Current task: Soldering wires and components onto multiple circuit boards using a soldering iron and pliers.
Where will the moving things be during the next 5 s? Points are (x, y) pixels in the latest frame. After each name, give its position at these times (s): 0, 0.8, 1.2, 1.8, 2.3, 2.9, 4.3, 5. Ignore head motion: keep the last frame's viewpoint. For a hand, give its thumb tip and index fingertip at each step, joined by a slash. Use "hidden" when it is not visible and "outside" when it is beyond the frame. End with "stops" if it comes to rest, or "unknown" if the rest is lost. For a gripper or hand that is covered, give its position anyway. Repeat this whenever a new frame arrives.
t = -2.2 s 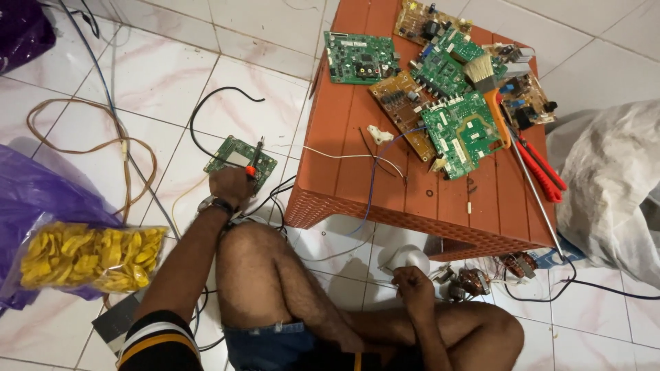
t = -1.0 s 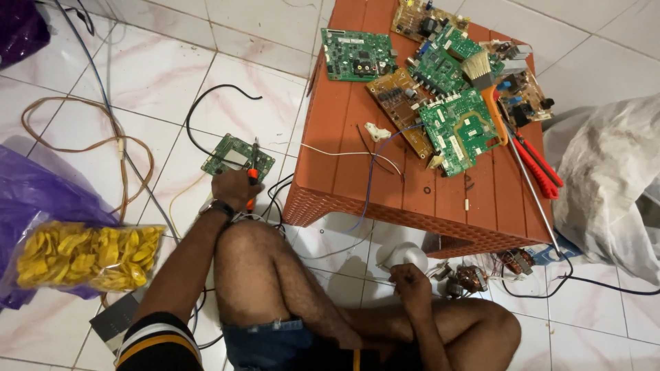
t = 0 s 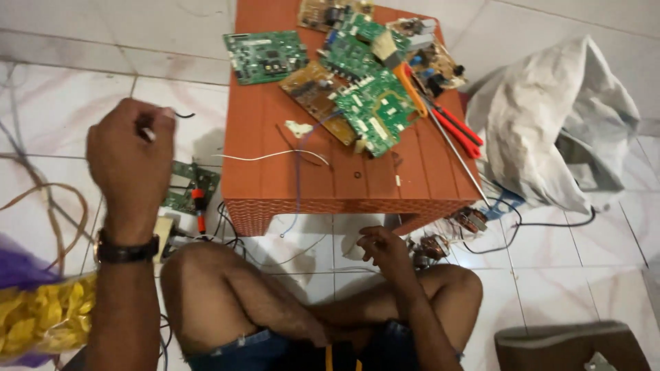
thin blue wire: (298, 183) (296, 203) (374, 236) (361, 284) (342, 286) (327, 305) (354, 275) (383, 241)
red utility knife: (455, 128) (455, 128) (455, 128) (455, 128) (455, 128) (455, 128) (454, 114) (422, 262)
left hand: (170, 116)/(160, 122) (351, 110)/(338, 112) (418, 213)/(415, 215) (424, 253)/(423, 259) (397, 247)/(390, 250) (394, 254)/(387, 254) (399, 234)/(396, 233) (422, 245)/(422, 238)
right hand: (362, 241)/(361, 234) (385, 255)/(383, 251) (427, 244)/(426, 232) (437, 239)/(443, 238) (446, 215)/(434, 229) (414, 228)/(411, 227) (457, 131)/(469, 121) (440, 247)/(423, 223)

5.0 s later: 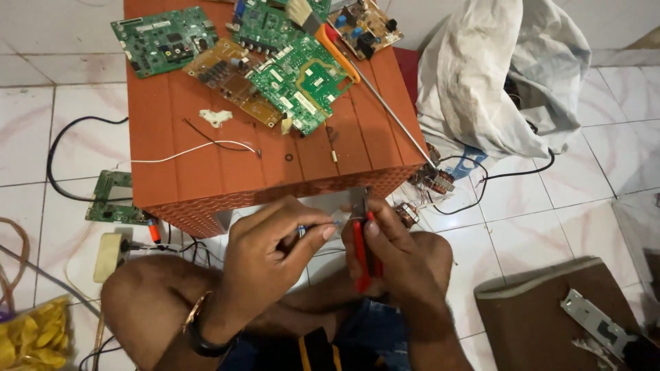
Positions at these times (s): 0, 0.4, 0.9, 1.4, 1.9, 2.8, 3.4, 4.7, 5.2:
thin blue wire: (302, 231) (306, 243) (298, 248) (272, 238) (284, 238) (285, 175) (259, 177) (248, 183) (255, 246)
red utility knife: (361, 243) (360, 259) (357, 269) (355, 287) (345, 303) (342, 272) (330, 273) (326, 280) (321, 270)
left hand: (329, 231)/(328, 224) (335, 238)/(332, 228) (331, 236)/(330, 232) (275, 199)/(276, 200) (257, 169)/(259, 166) (292, 203)/(310, 213) (296, 204)/(305, 210) (307, 207)/(305, 224) (309, 214)/(309, 217)
right hand: (367, 226)/(350, 204) (365, 230)/(344, 241) (360, 225)/(348, 252) (363, 241)/(348, 268) (314, 275)/(306, 268) (316, 239)/(316, 236) (333, 232)/(311, 237) (334, 224)/(321, 263) (325, 220)/(310, 252)

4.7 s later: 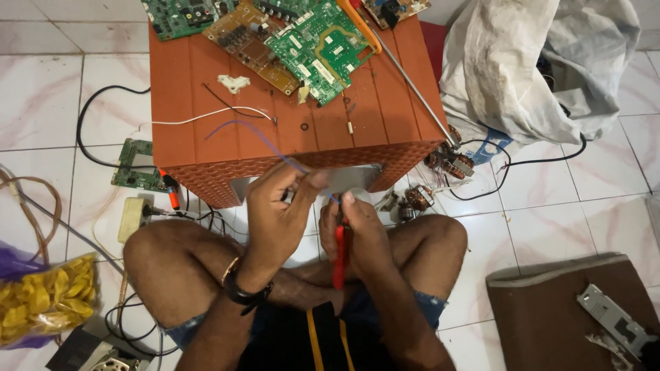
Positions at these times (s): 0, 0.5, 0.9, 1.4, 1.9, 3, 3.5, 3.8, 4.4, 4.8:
thin blue wire: (268, 143) (272, 207) (286, 240) (267, 207) (260, 187) (184, 152) (183, 138) (176, 139) (176, 138) (170, 139)
red utility knife: (340, 245) (337, 235) (336, 232) (334, 241) (327, 254) (302, 230) stops
left hand: (326, 171)/(322, 190) (328, 179)/(327, 182) (332, 183)/(333, 188) (315, 178)/(320, 183) (308, 177)/(313, 194) (213, 140)/(224, 154) (209, 126)/(217, 146) stops
right hand: (351, 194)/(335, 233) (343, 190)/(326, 220) (343, 188)/(324, 204) (353, 190)/(333, 217) (347, 202)/(332, 235) (285, 223)/(295, 220) (246, 119)/(251, 125) (258, 115)/(262, 120) (328, 158)/(328, 160) (344, 171)/(344, 171)

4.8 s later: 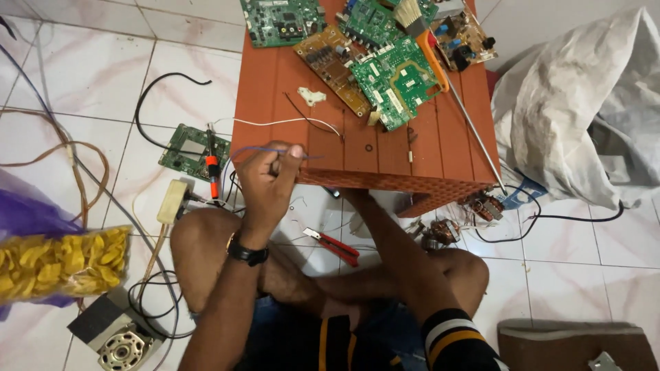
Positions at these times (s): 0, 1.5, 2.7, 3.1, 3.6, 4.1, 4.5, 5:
thin blue wire: (266, 149) (316, 239) (297, 223) (293, 221) (293, 220) (293, 225) (290, 225) (293, 232)
red utility knife: (333, 246) (333, 246) (333, 246) (333, 246) (333, 246) (326, 254) (356, 248) (376, 258)
left hand: (300, 146)/(301, 164) (328, 241)/(331, 249) (293, 219)/(296, 222) (284, 217)/(288, 226) (283, 217)/(288, 221) (283, 218)/(290, 221) (291, 225)/(293, 226) (312, 238)/(316, 233)
right hand: (386, 198)/(385, 198) (330, 256)/(328, 250) (356, 246)/(359, 233) (365, 238)/(370, 225) (371, 246)/(354, 248) (330, 261)/(335, 251) (350, 254)/(362, 248) (392, 246)/(389, 225)

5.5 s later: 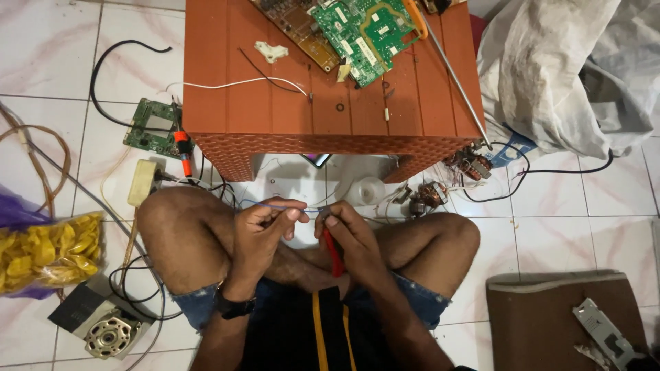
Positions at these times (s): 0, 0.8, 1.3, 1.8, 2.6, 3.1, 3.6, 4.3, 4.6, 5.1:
thin blue wire: (273, 206) (269, 202) (271, 198) (271, 205) (270, 215) (268, 217) (264, 205) (289, 129) outside outside
red utility knife: (331, 243) (319, 252) (312, 250) (329, 253) (326, 250) (327, 254) (327, 264) (348, 170) outside outside
left hand: (297, 211)/(304, 205) (295, 214)/(301, 220) (304, 216)/(304, 235) (301, 216)/(305, 219) (301, 215)/(306, 213) (303, 223)/(307, 230) (305, 218)/(308, 230) (335, 111)/(311, 126) outside outside
right hand: (332, 218)/(321, 224) (313, 230)/(309, 249) (309, 237)/(314, 262) (329, 220)/(315, 239) (326, 219)/(310, 233) (325, 220)/(317, 241) (322, 227)/(317, 256) (359, 119)/(336, 162) outside outside

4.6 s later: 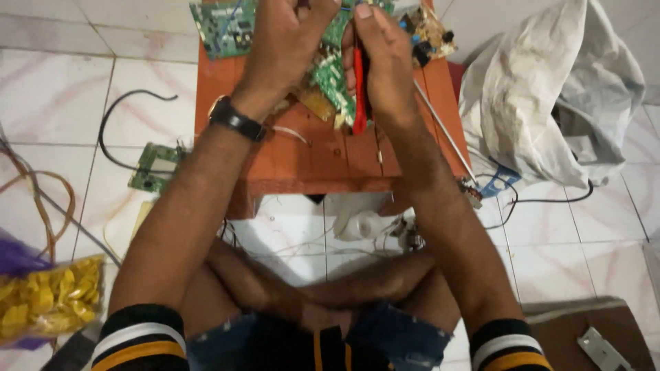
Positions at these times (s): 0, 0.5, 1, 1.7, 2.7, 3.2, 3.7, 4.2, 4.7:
thin blue wire: (332, 6) outside outside outside outside outside outside outside outside
red utility knife: (359, 77) (365, 4) (373, 2) (364, 18) (348, 38) (348, 40) stops
left hand: outside/(332, 12) outside outside outside outside outside outside outside outside
right hand: (367, 12)/(347, 43) outside outside outside outside outside/(345, 3) outside/(348, 5) outside/(346, 7) outside/(348, 10)

